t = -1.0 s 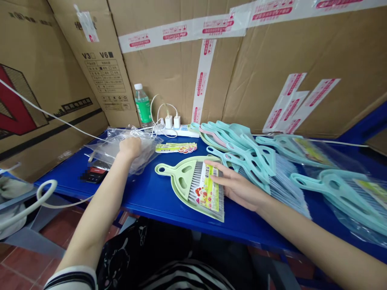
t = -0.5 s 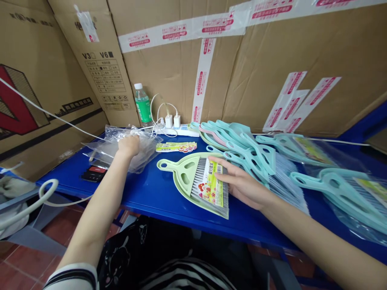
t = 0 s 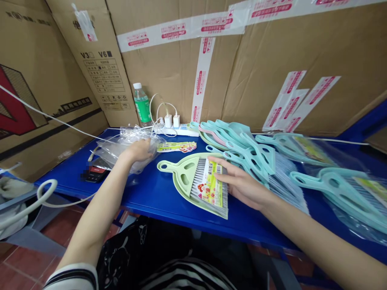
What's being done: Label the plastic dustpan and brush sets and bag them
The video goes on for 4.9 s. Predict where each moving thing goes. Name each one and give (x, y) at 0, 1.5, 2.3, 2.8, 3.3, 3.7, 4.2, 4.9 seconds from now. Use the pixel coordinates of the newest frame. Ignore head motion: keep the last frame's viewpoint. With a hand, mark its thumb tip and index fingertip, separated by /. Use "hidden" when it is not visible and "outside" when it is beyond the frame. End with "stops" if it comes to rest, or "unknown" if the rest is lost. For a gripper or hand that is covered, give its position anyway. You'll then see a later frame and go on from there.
clear plastic bag: (130, 155) (148, 173) (150, 166) (157, 171) (157, 173) (158, 174) (159, 174) (162, 176)
left hand: (149, 156)/(149, 143) (165, 158)/(167, 151) (143, 145)/(145, 149) (156, 154)/(158, 156) (153, 159)/(151, 150) (148, 166)/(151, 147) (148, 159)/(150, 141) (164, 162)/(159, 164)

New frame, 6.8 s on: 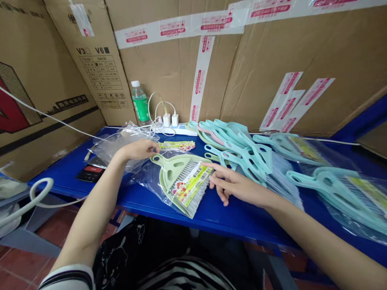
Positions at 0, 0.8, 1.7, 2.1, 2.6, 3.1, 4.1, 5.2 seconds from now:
green dustpan and brush set with label: (183, 180) (181, 181) (179, 184) (180, 185) (176, 176) (176, 176) (179, 177) (188, 170)
clear plastic bag: (164, 179) (163, 179) (167, 182) (173, 185) (177, 188) (178, 190) (180, 191) (184, 183)
left hand: (154, 154)/(156, 157) (153, 153)/(156, 157) (162, 151)/(168, 157) (163, 150)/(171, 155) (157, 145)/(162, 150) (155, 147)/(158, 149) (165, 149)/(169, 149) (182, 198)/(184, 191)
right hand: (204, 178)/(195, 164) (208, 178)/(200, 181) (209, 162)/(200, 150) (206, 164)/(196, 159) (206, 179)/(200, 154) (207, 187)/(201, 154) (214, 194)/(208, 192) (215, 193)/(213, 198)

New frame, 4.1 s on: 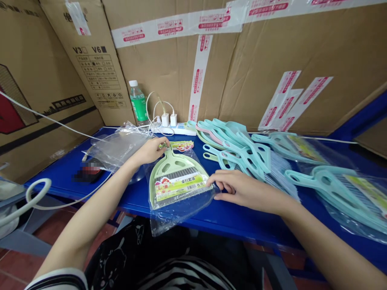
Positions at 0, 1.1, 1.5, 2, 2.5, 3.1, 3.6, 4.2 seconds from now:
green dustpan and brush set with label: (178, 177) (186, 170) (187, 170) (186, 169) (185, 169) (188, 169) stops
clear plastic bag: (178, 191) (183, 183) (183, 183) (185, 179) (183, 177) (188, 175) stops
left hand: (164, 149)/(168, 149) (180, 198)/(182, 191) (175, 193)/(177, 198) (172, 188)/(169, 197) (164, 191)/(164, 194) (165, 183)/(167, 190) (165, 177)/(166, 181) (164, 173)/(167, 174)
right hand: (212, 194)/(207, 192) (213, 193)/(211, 198) (212, 194)/(212, 201) (207, 194)/(208, 202) (204, 194)/(206, 203) (203, 194)/(205, 197) (207, 183)/(202, 186) (210, 183)/(199, 183)

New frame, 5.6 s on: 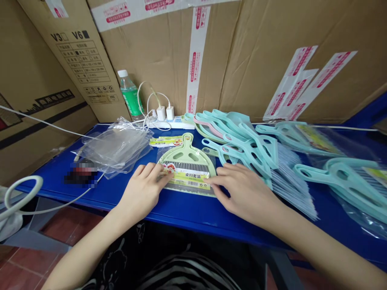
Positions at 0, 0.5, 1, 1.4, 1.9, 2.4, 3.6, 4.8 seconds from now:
left hand: (156, 179)/(171, 174) (145, 176)/(159, 173) (153, 176)/(156, 180) (150, 178)/(154, 182) (154, 158)/(155, 161) (173, 148)/(172, 144) (174, 183)/(172, 187) (163, 179)/(168, 186)
right hand: (214, 182)/(205, 186) (214, 180)/(212, 187) (216, 182)/(217, 187) (216, 180)/(214, 180) (213, 176)/(215, 180) (204, 168)/(211, 172) (205, 179)/(206, 189) (205, 179)/(198, 182)

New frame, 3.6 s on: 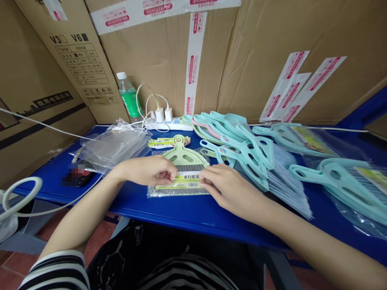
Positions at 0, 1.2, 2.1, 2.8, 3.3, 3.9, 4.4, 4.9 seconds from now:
green dustpan and brush set with label: (180, 169) (179, 169) (180, 168) (181, 165) (181, 158) (199, 162) (211, 170) (208, 170)
clear plastic bag: (180, 175) (179, 175) (180, 174) (181, 172) (182, 164) (204, 170) (215, 177) (210, 176)
left hand: (172, 185)/(170, 188) (161, 181)/(167, 187) (171, 180)/(167, 162) (173, 178)/(167, 154) (172, 163)/(164, 142) (188, 166)/(176, 146) (203, 184)/(197, 181) (201, 195)/(187, 171)
right hand: (203, 180)/(204, 190) (203, 180)/(197, 183) (208, 182)/(193, 183) (213, 175)/(195, 178) (217, 157)/(207, 150) (228, 184)/(268, 147) (218, 173)/(280, 141) (215, 178)/(234, 146)

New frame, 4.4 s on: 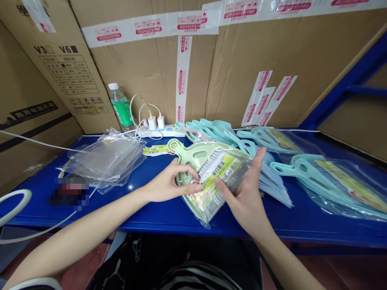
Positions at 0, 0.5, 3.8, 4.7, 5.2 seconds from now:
green dustpan and brush set with label: (209, 173) (205, 173) (269, 133) (300, 137) (300, 137)
clear plastic bag: (213, 180) (208, 179) (293, 136) (315, 139) (315, 139)
teal hand brush: (249, 150) (249, 150) (249, 150) (258, 154) (268, 149)
teal dustpan: (218, 128) (218, 128) (218, 128) (218, 128) (225, 129)
left hand: (203, 187)/(197, 185) (201, 198)/(186, 176) (162, 160)/(167, 155) (175, 153)/(179, 151) (219, 130)/(222, 133)
right hand: (215, 175)/(263, 144) (213, 180)/(227, 150) (255, 138)/(253, 132) (237, 143)/(239, 145) (248, 133)/(249, 136)

